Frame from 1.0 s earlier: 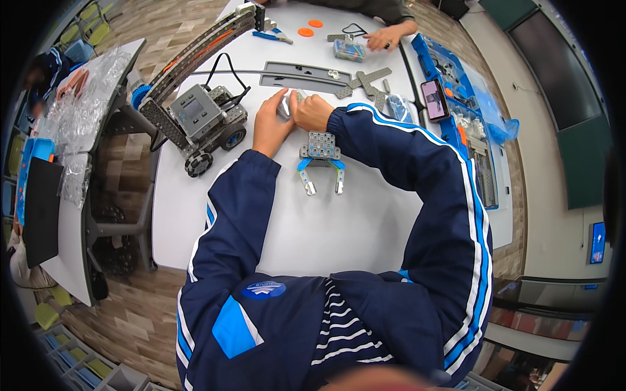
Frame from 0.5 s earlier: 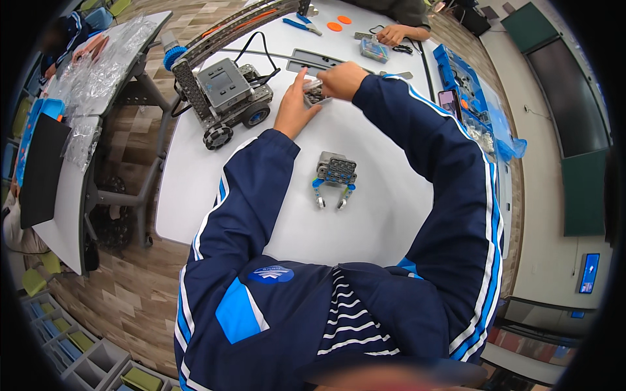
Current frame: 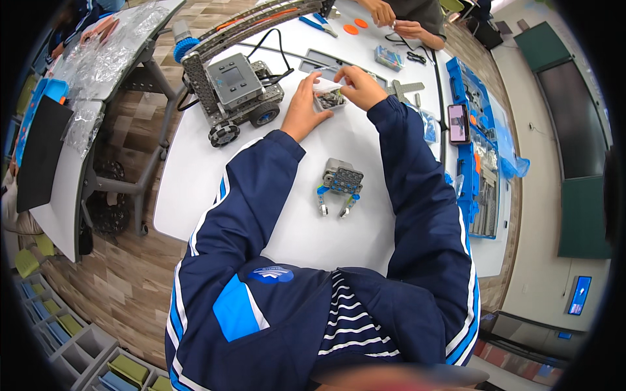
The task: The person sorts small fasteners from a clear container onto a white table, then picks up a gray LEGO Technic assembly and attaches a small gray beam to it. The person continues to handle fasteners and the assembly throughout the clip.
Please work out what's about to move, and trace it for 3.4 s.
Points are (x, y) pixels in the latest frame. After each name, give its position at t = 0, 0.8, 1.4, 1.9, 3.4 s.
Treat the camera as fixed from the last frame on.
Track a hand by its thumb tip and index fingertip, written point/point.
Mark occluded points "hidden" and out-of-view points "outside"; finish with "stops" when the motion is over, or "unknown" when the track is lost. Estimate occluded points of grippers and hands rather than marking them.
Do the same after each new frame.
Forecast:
left hand: (331, 115)/(321, 74) (322, 105)/(316, 73) (322, 106)/(316, 74) (322, 107)/(315, 75) (314, 115)/(301, 83)
right hand: (340, 90)/(337, 78) (454, 138)/(463, 131) (445, 138)/(454, 131) (445, 139)/(454, 131) (432, 252)/(442, 247)

